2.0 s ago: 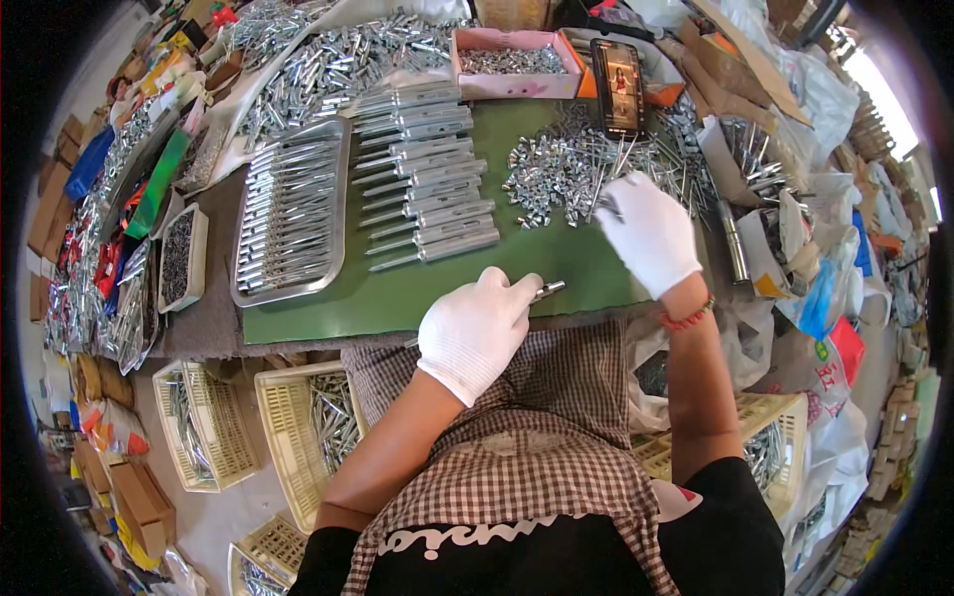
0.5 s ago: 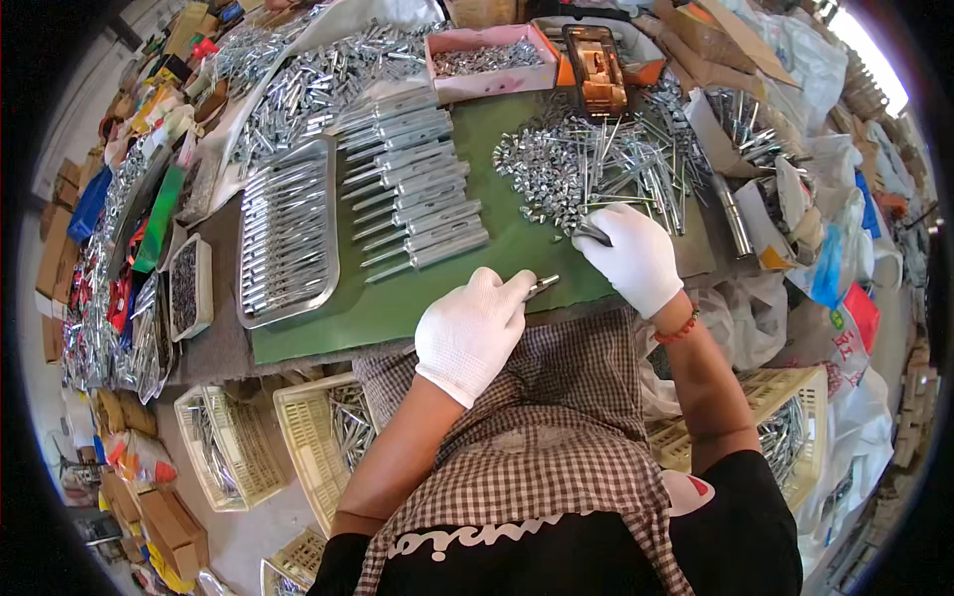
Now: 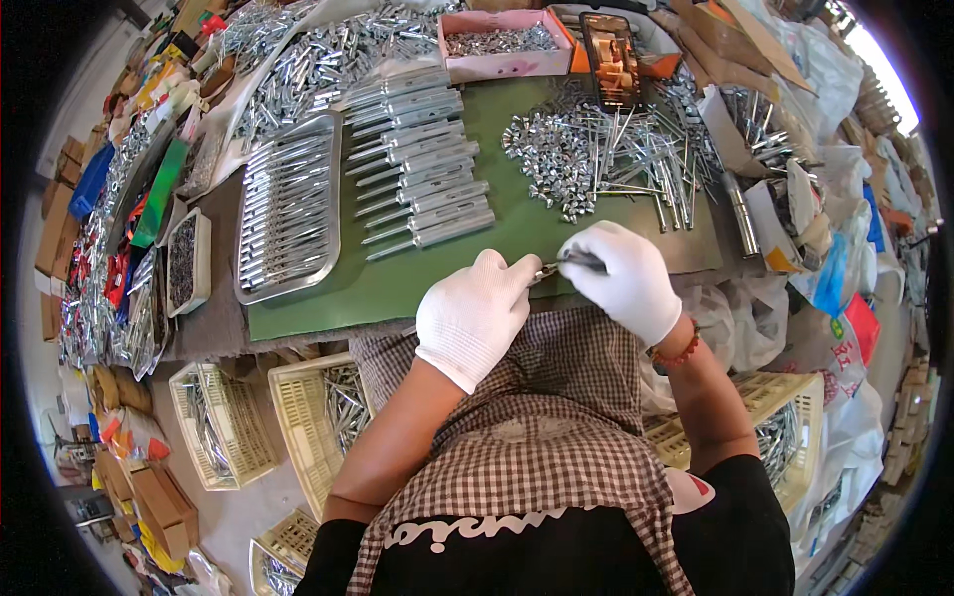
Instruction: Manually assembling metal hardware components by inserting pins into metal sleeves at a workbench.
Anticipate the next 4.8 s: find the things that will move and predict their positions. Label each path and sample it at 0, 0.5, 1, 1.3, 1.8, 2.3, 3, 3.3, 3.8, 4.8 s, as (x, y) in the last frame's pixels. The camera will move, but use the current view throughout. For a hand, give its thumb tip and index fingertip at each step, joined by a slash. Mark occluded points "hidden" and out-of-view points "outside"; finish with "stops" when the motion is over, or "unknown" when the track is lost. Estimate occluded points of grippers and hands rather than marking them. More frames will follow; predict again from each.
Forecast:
metal sleeve with rod: (540, 274) (544, 276) (541, 279) (544, 278) (543, 282) (550, 281) (553, 273) (549, 277) (422, 324) hidden
metal sleeve with rod: (444, 231) (444, 231) (444, 231) (444, 231) (444, 231) (444, 231) (444, 231) (444, 231) (444, 231) (477, 252)
slim dark metal hand tool: (586, 261) (578, 264) (568, 273) (599, 251) (575, 277) (574, 276) (619, 223) (602, 234) (605, 234) (581, 228)
left hand: (515, 285)/(526, 272) (518, 288)/(528, 274) (523, 291)/(531, 272) (523, 291)/(530, 276) (525, 292)/(534, 275) (529, 297)/(539, 271) (533, 293)/(538, 271) (533, 296)/(529, 283) (528, 287)/(515, 285) (467, 258)/(464, 240)
right hand: (569, 266)/(572, 251) (566, 265)/(567, 255) (560, 282)/(561, 266) (584, 260)/(580, 240) (564, 278)/(563, 270) (559, 280)/(569, 274) (631, 193)/(588, 235) (625, 200)/(576, 241) (633, 204)/(587, 241) (566, 230)/(540, 221)

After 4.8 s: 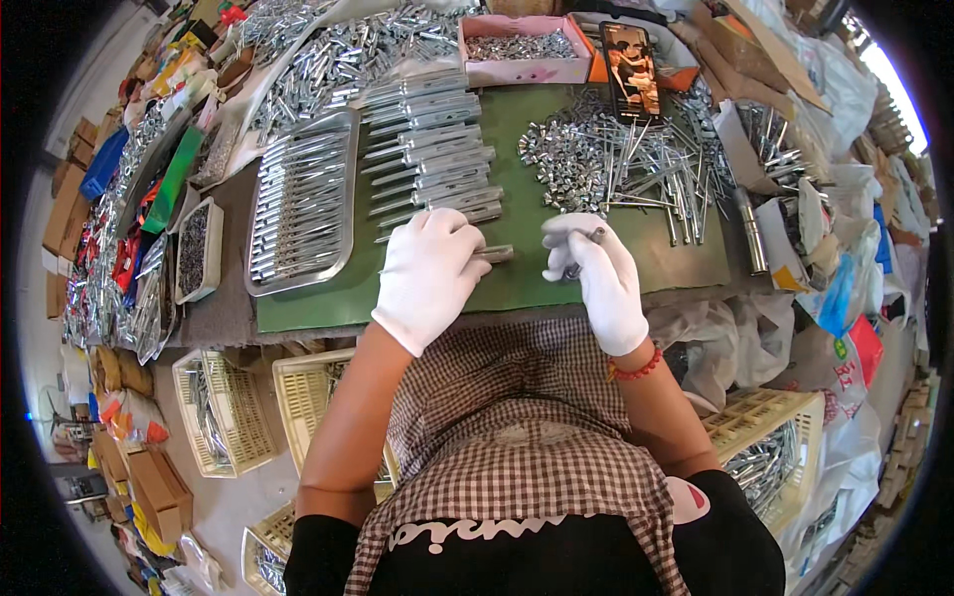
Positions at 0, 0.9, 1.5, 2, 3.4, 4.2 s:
metal sleeve with rod: (486, 255) (531, 284) (529, 281) (550, 281) (550, 279) (550, 288)
slim dark metal hand tool: (590, 235) (590, 262) (594, 265) (590, 197) (567, 177) (601, 239)
left hand: (476, 261)/(474, 243) (510, 298)/(530, 265) (514, 293)/(532, 266) (524, 293)/(535, 279) (524, 290)/(537, 277) (522, 302)/(534, 288)
right hand: (575, 237)/(550, 227) (567, 273)/(566, 275) (567, 280)/(563, 265) (580, 201)/(585, 190) (575, 187)/(579, 184) (592, 239)/(588, 228)

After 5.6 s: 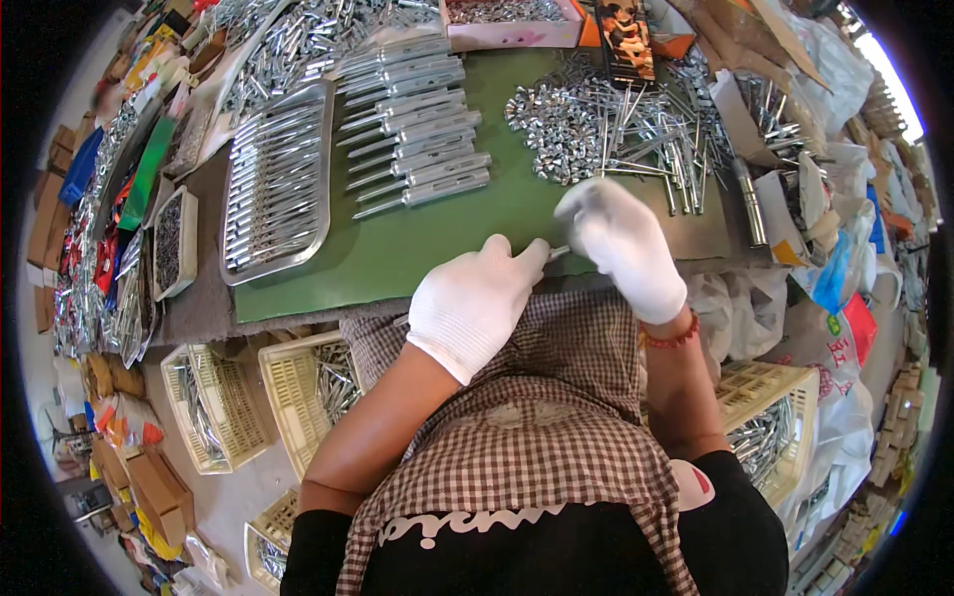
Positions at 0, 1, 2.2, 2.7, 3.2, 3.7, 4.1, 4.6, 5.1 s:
metal sleeve with rod: (553, 255) (322, 373) hidden hidden hidden hidden hidden hidden hidden
metal sleeve with rod: (435, 189) (435, 189) (519, 237) (524, 248) (536, 253) stops
slim dark metal hand tool: (581, 210) (599, 211) (575, 215) (579, 220) (582, 122) (572, 236) (557, 247) (619, 191) (642, 196)
left hand: (529, 278)/(536, 255) (336, 371)/(326, 356) (508, 261)/(508, 224) (506, 259)/(524, 233) (509, 268)/(520, 250) stops
right hand: (591, 209)/(573, 222) (619, 178)/(576, 217) (557, 216)/(543, 237) (556, 223)/(560, 252) (586, 130)/(586, 123) (560, 240)/(555, 225) (544, 251)/(549, 238) (608, 194)/(617, 188) (629, 199)/(635, 189)

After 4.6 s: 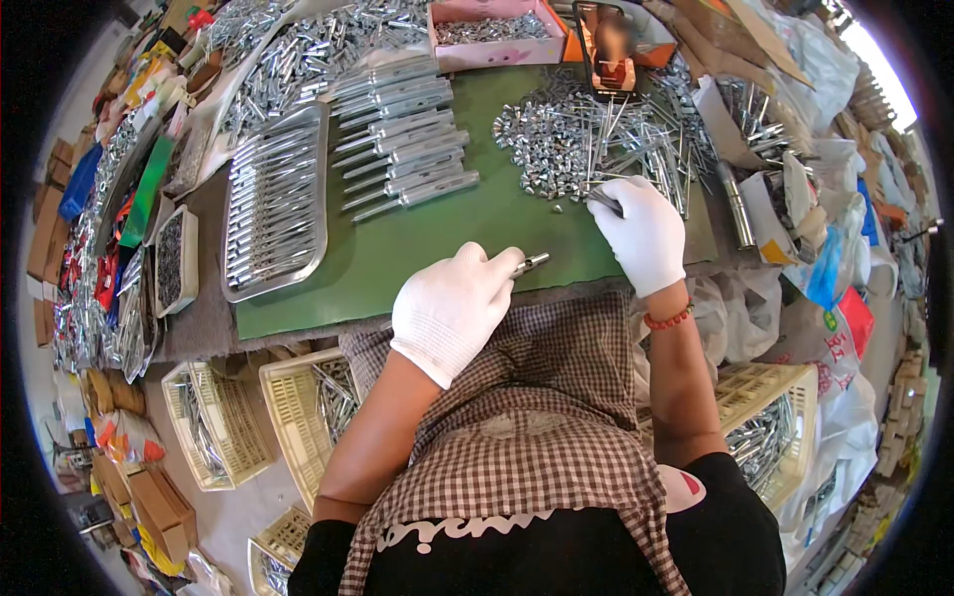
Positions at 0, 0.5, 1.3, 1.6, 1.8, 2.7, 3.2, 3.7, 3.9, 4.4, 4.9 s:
metal sleeve with rod: (526, 265) (525, 265) (527, 265) (528, 264) (528, 265) (525, 267) (531, 265) (538, 261) (530, 270) (465, 294) hidden
slim dark metal hand tool: (607, 201) (629, 205) (631, 212) (605, 217) (575, 246) (553, 261) (552, 258) (594, 203) (577, 223) (600, 218) (554, 209)
left hand: (501, 279)/(509, 267) (501, 279)/(509, 267) (503, 281)/(509, 268) (501, 281)/(508, 267) (503, 280)/(511, 264) (504, 282)/(511, 261) (509, 287)/(517, 261) (512, 283)/(516, 262) (513, 284)/(513, 267) (451, 314)/(441, 304) (432, 231)/(432, 204)
right hand: (596, 205)/(605, 198) (616, 209)/(622, 199) (616, 220)/(616, 201) (592, 225)/(597, 210) (563, 251)/(568, 237) (538, 267)/(544, 258) (540, 267)/(558, 254) (613, 167)/(580, 218) (599, 179)/(568, 235) (624, 187)/(587, 232) (549, 203)/(533, 215)

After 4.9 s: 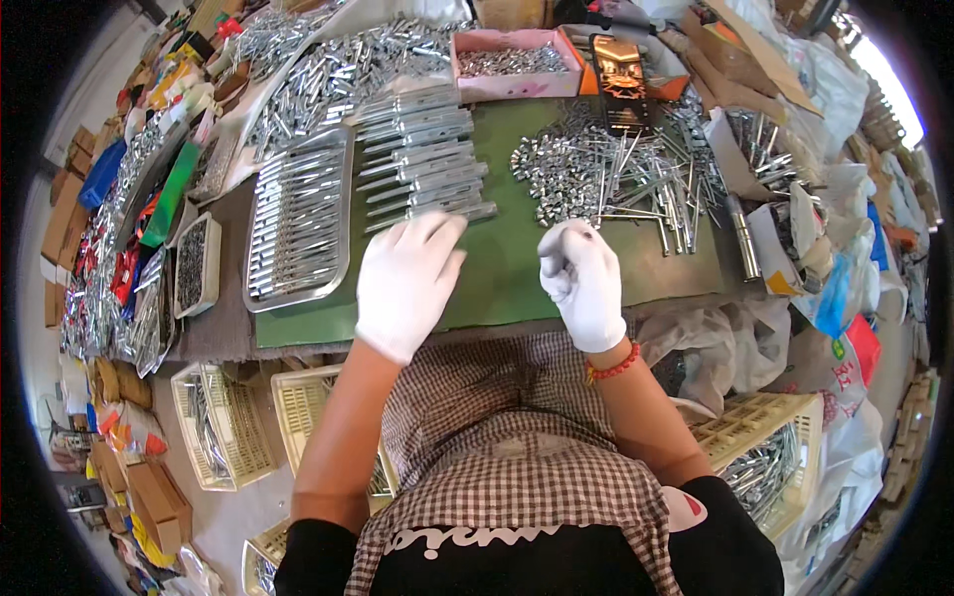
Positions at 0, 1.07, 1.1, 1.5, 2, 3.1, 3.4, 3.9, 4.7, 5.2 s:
metal sleeve with rod: (465, 215) (526, 290) (526, 292) (536, 296) (546, 293) stops
slim dark metal hand tool: (566, 241) (576, 272) (577, 271) (593, 248) (547, 167) (601, 229) (601, 224) (609, 220) (591, 277) (571, 293)
left hand: (449, 258)/(450, 232) (505, 302)/(520, 275) (503, 303)/(522, 277) (506, 305)/(522, 291) (518, 303)/(531, 288) (520, 310)/(532, 298) stops
right hand: (562, 236)/(547, 246) (556, 275)/(559, 294) (557, 276)/(560, 296) (580, 255)/(588, 259) (552, 179)/(562, 172) (594, 236)/(601, 227) (588, 231)/(599, 224) (599, 224)/(602, 221) (578, 284)/(575, 267) (564, 295)/(558, 283)

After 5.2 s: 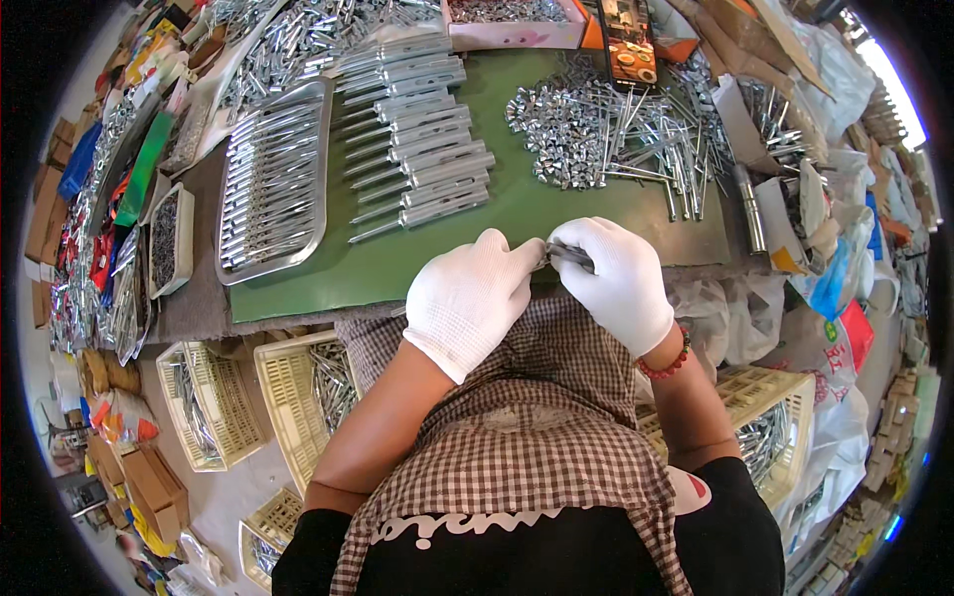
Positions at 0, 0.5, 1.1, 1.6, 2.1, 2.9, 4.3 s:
metal sleeve with rod: (543, 259) (550, 254) (547, 260) (466, 288) hidden hidden hidden
metal sleeve with rod: (434, 210) (434, 210) (434, 210) (434, 210) (454, 204) (521, 252) (537, 252)
slim dark metal hand tool: (571, 255) (572, 243) (592, 221) (631, 214) (578, 203) (572, 223) (570, 183)
left hand: (517, 272)/(531, 252) (526, 275)/(538, 251) (528, 275)/(530, 259) (454, 307)/(444, 292) (440, 238)/(437, 213) (511, 274)/(512, 234) (507, 265)/(522, 249)
right hand: (563, 257)/(558, 244) (567, 252)/(567, 236) (610, 182)/(570, 226) (652, 182)/(610, 221) (583, 192)/(562, 203) (559, 222)/(539, 243) (555, 196)/(555, 188)

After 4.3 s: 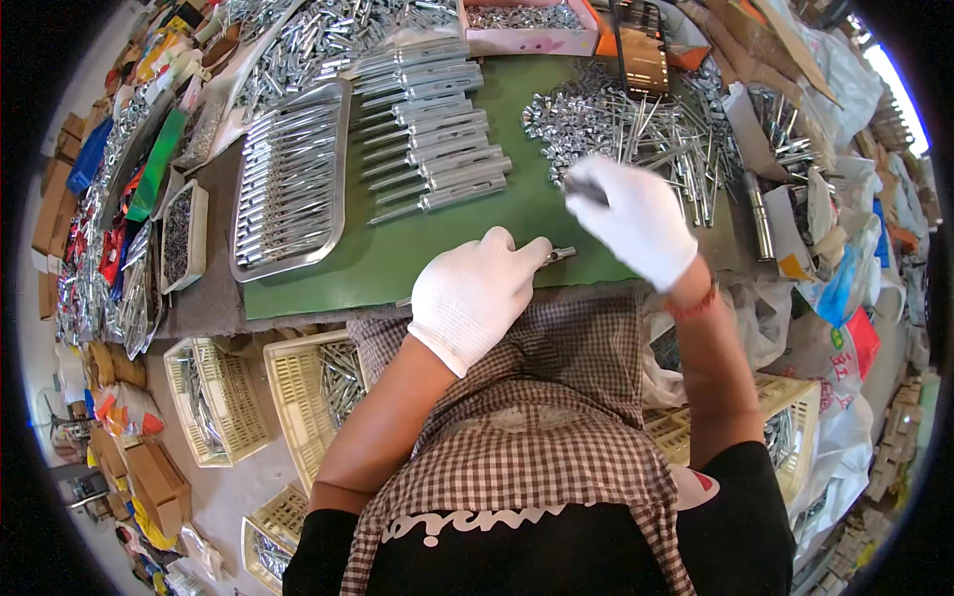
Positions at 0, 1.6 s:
slim dark metal hand tool: (586, 189) (578, 267)
right hand: (571, 202)/(571, 193) (570, 268)/(571, 258)

